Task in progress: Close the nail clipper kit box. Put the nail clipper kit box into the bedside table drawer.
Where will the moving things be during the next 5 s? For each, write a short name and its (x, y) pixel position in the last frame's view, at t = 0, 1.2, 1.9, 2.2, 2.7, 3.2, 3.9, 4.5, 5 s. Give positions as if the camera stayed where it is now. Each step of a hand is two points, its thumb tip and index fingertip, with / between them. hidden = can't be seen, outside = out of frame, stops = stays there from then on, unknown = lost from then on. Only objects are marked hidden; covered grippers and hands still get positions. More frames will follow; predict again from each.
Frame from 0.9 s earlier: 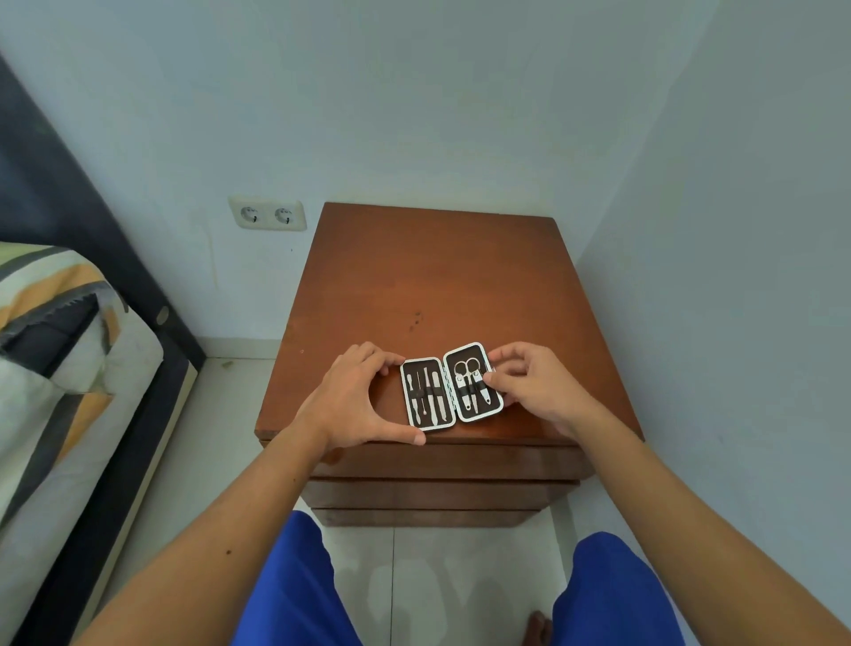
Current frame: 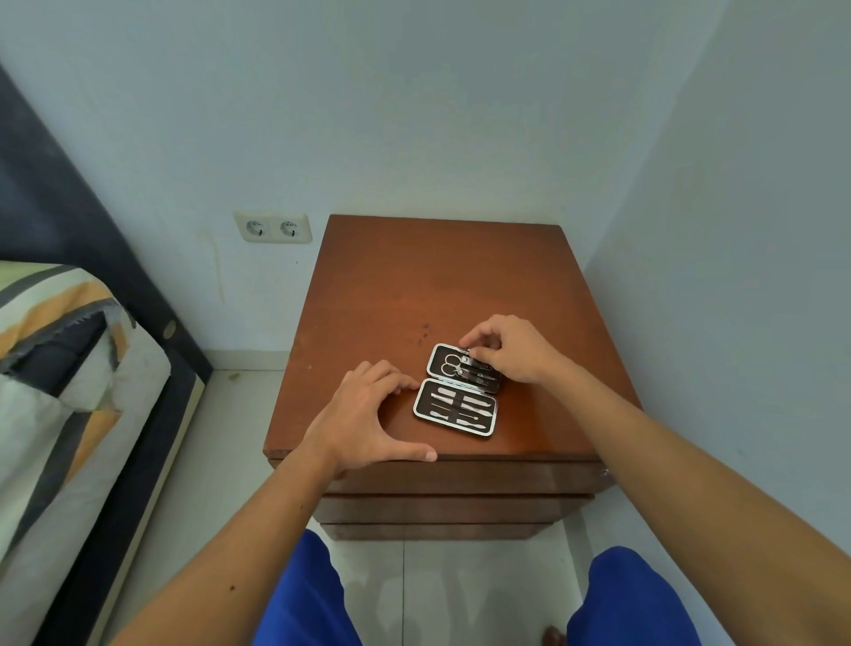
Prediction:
checkered nail clipper kit box: (459, 392) (460, 402) (457, 407) (450, 407) stops
wooden bedside table drawer: (445, 477) (445, 477) (445, 477) (445, 477) (445, 477) (445, 477) (462, 537) (468, 622) (465, 625)
left hand: (437, 455)/(420, 386) (437, 456)/(420, 390) (432, 414)/(427, 381) (430, 411)/(429, 386) (431, 416)/(427, 390) (362, 411)/(348, 391) (292, 531)/(264, 497) (271, 642)/(241, 596) (284, 616)/(249, 568)
right hand: (473, 349)/(461, 345) (484, 427)/(478, 401) (477, 425)/(476, 388) (468, 422)/(468, 388) (467, 424)/(466, 396) (559, 431)/(584, 398) (638, 531)/(668, 506) outside/(714, 604) (651, 618)/(697, 571)

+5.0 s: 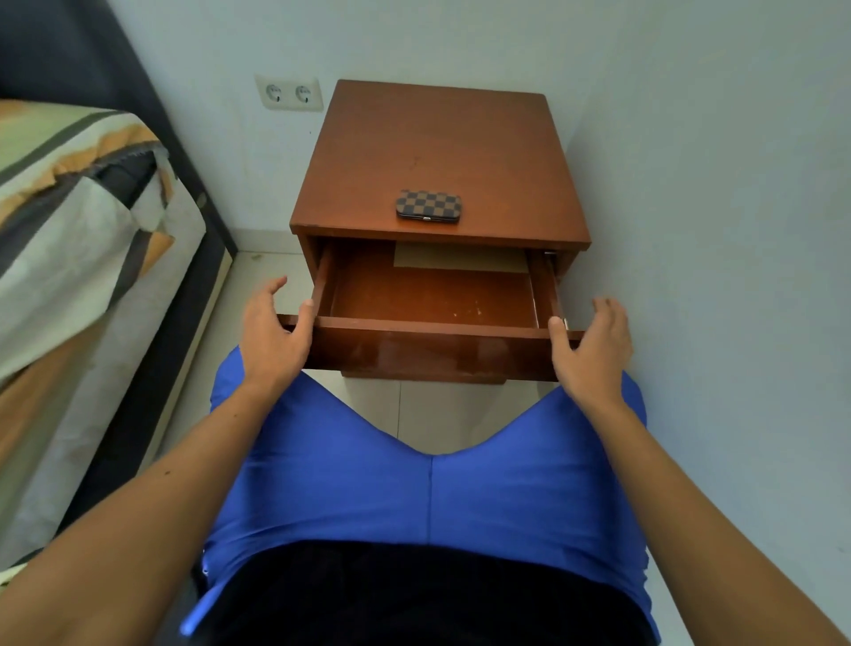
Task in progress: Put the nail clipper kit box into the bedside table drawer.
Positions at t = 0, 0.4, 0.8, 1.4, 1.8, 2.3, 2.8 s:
checkered nail clipper kit box: (428, 205) (428, 205) (428, 207) (429, 306) (429, 306) (423, 283) hidden
wooden bedside table drawer: (433, 348) (431, 347) (431, 347) (431, 347) (431, 347) (431, 347) (437, 294)
left hand: (308, 300)/(284, 277) (384, 218)/(372, 197) (384, 191)/(364, 166) stops
right hand: (556, 317)/(595, 299) (444, 229)/(466, 192) (432, 220)/(439, 189) (434, 320)/(433, 292) (437, 327)/(435, 296) (442, 351)/(442, 276) (442, 286)/(470, 223)

